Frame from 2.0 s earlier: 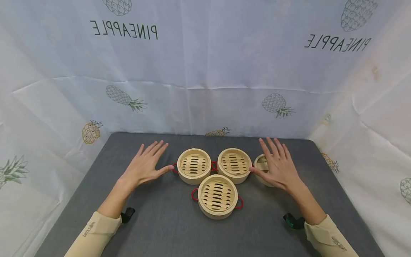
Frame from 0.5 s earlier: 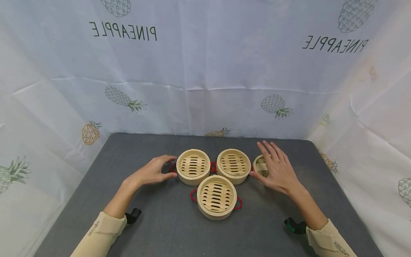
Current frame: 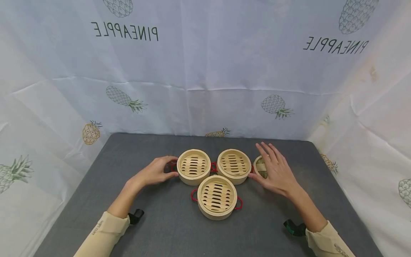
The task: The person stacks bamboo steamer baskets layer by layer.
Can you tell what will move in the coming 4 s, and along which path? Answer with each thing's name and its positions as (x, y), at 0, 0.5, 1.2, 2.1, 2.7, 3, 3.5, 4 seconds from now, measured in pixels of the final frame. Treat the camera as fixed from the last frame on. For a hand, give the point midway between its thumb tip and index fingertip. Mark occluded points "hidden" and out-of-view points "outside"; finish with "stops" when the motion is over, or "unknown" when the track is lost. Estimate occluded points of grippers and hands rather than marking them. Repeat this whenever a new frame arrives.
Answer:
right hand: (254, 161) (249, 167) (243, 176) (237, 187) (233, 196) (230, 199) (228, 198) (226, 198)

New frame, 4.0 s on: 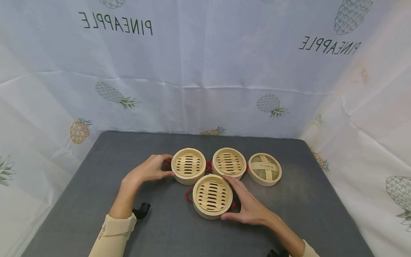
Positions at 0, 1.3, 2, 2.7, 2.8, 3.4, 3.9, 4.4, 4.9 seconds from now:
bamboo steamer basket with red handles: (213, 196) (211, 196) (211, 197) (210, 195) (211, 193) (209, 179) (208, 170) (203, 164) (198, 161)
right hand: (221, 198) (214, 200) (213, 199) (213, 196) (213, 194) (211, 180) (210, 170) (205, 164) (201, 161)

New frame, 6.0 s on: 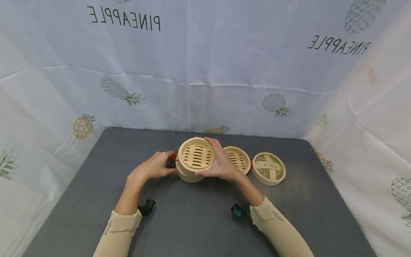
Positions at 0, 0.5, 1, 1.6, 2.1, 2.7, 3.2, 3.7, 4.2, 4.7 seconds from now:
right hand: (198, 154) (197, 153) (196, 153) (195, 153) (194, 153) (194, 153) (195, 153) (200, 153) (210, 153) (218, 153)

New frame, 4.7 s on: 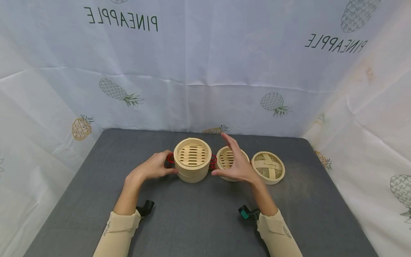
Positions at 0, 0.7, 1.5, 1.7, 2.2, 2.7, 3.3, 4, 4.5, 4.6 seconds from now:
bamboo steamer basket with red handles: (231, 162) (231, 162) (231, 162) (231, 162) (232, 161) (232, 161) (232, 160) (235, 159) (239, 158) (240, 158)
right hand: (217, 152) (231, 151) (233, 160) (233, 160) (233, 161) (232, 160) (232, 159) (236, 158) (239, 158) (240, 157)

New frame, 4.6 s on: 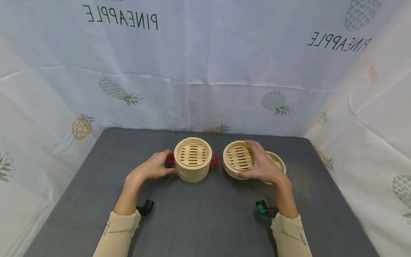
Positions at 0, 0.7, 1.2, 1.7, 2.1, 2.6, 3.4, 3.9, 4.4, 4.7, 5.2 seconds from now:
bamboo steamer basket with red handles: (240, 158) (245, 156) (247, 155) (246, 152) (243, 149) (236, 147) (229, 145) (223, 143) (217, 143) (213, 142) (207, 142)
right hand: (241, 157) (246, 156) (248, 154) (247, 151) (244, 148) (237, 147) (230, 144) (224, 142) (218, 142) (214, 141) (207, 141)

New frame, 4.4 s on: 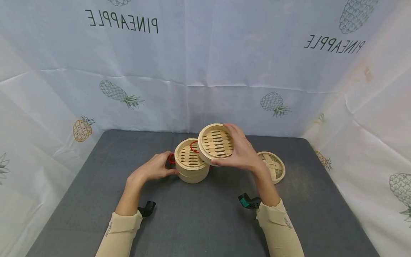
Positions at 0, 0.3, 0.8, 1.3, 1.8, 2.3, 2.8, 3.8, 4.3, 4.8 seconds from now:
bamboo steamer basket with red handles: (217, 143) (213, 143) (207, 143) (203, 143) (198, 143) (195, 143) (193, 145) stops
right hand: (218, 143) (213, 142) (207, 141) (202, 142) (198, 142) (194, 142) (192, 143) stops

